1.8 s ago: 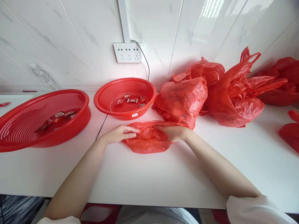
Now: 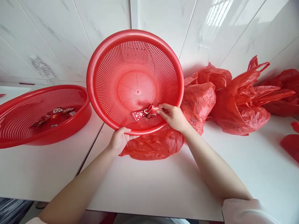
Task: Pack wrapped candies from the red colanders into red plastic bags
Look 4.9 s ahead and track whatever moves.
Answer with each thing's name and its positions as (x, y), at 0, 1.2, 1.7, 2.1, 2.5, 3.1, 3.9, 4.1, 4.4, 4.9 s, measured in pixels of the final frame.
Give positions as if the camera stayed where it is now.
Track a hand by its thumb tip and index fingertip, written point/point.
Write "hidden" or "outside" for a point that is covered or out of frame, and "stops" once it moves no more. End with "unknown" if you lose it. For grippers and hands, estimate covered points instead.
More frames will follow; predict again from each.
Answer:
red colander with white sticker: (135, 82) (145, 82) (132, 79) (126, 77) (138, 81) (149, 81) (141, 74) (148, 78) (142, 73) (132, 72)
red wrapped candy: (151, 111) (149, 140) (149, 140) (149, 140) (149, 140) hidden hidden hidden hidden hidden
dark candy with white lettering: hidden hidden (156, 113) (150, 120) (141, 146) stops
red and gold wrapped candy: hidden hidden hidden hidden hidden (154, 119) (156, 152) stops
left hand: (131, 129)/(136, 126) (133, 131)/(138, 125) (128, 126)/(131, 123) (125, 125)/(129, 123) (130, 129)/(136, 123) (132, 131)/(136, 125) (129, 129)/(133, 122) (133, 132)/(138, 122) (130, 130)/(136, 120) (128, 127)/(133, 119)
right hand: (157, 111)/(155, 111) (153, 122)/(150, 116) (156, 109)/(155, 113) (152, 129)/(150, 125) (157, 117)/(155, 114) (155, 124)/(149, 120) (155, 122)/(149, 120) (160, 117)/(157, 114) (156, 120)/(152, 110) (153, 132)/(144, 130)

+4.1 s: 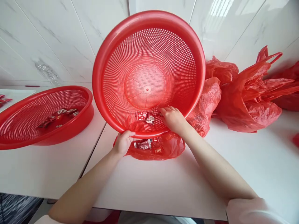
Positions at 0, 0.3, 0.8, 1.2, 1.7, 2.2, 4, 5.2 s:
red colander with white sticker: (149, 75) (142, 70) (131, 70) (155, 71) (139, 68) (155, 73) hidden (30, 106)
red colander: (47, 116) (47, 116) (47, 116) (47, 116) (47, 116) (47, 116) (111, 106) (132, 87)
dark red candy with white emblem: (150, 119) (150, 119) (150, 119) (152, 125) (161, 122) hidden hidden hidden
red candy with white dots: (142, 116) (142, 116) (142, 116) (142, 116) (142, 116) (145, 121) (147, 143) (147, 143)
left hand: (134, 131)/(139, 121) (132, 129)/(137, 119) (130, 126)/(134, 118) (137, 132)/(142, 122) (130, 128)/(136, 121) (137, 132)/(143, 123) unknown
right hand: (162, 115)/(159, 112) (158, 118)/(153, 108) (155, 131)/(146, 129) (151, 127)/(146, 117) (157, 118)/(150, 113) (150, 125)/(143, 117) (138, 113)/(141, 106) (174, 132)/(175, 129)

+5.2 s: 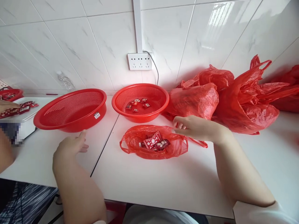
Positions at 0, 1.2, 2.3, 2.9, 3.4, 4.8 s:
red plastic bag: (154, 142) (161, 113) (150, 126) (156, 125) (158, 117) (154, 130)
right hand: (175, 130)/(176, 128) (186, 88)/(180, 88) (169, 119)/(162, 114) (164, 95)/(163, 97) (182, 96)/(182, 92) (157, 134)/(158, 129)

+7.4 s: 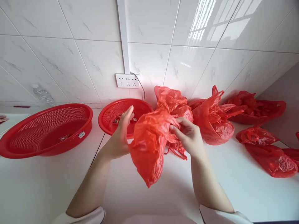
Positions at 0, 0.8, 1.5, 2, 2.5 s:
red plastic bag: (150, 144) (150, 169) (147, 161) (145, 165) (145, 161)
crumpled red plastic bag: (169, 101) (157, 106) stops
left hand: (146, 143)/(139, 110) (116, 141)/(125, 137) (137, 167)/(127, 183) (124, 172)/(136, 161) (128, 165)/(131, 164)
right hand: (171, 127)/(171, 124) (175, 139)/(173, 131) (148, 158)/(149, 152) (159, 169)/(147, 160) (151, 133)/(146, 126)

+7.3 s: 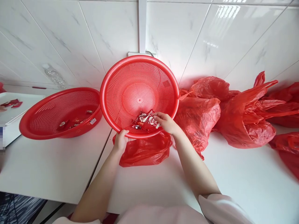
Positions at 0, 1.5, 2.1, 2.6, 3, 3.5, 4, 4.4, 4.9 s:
red colander: (139, 97) (141, 98) (143, 100) (136, 96) (147, 97) (136, 95) (151, 95) (137, 91) (151, 94)
red candy with pale edge: (149, 116) (151, 152) stops
dark and silver wrapped candy: (137, 127) (137, 127) (143, 128) (149, 134) (146, 145) (146, 145) (146, 145) (146, 145) hidden
red and orange wrapped candy: hidden hidden hidden (139, 123) (143, 124) (146, 138) hidden hidden hidden
small red wrapped candy: hidden hidden hidden hidden hidden (136, 121) (141, 126) (144, 133) (145, 145)
left hand: (129, 130)/(131, 127) (130, 130)/(131, 127) (131, 131)/(132, 130) (128, 130)/(129, 127) (133, 132)/(133, 133) (129, 130)/(131, 125) (136, 134)/(137, 130) (130, 130)/(131, 126) (134, 133)/(133, 135)
right hand: (153, 116)/(150, 117) (152, 132)/(149, 133) (144, 125)/(140, 122) (149, 128)/(144, 125) (144, 129)/(139, 123) (144, 131)/(139, 129) (141, 128)/(136, 123) (143, 132)/(139, 133) (146, 126)/(144, 116)

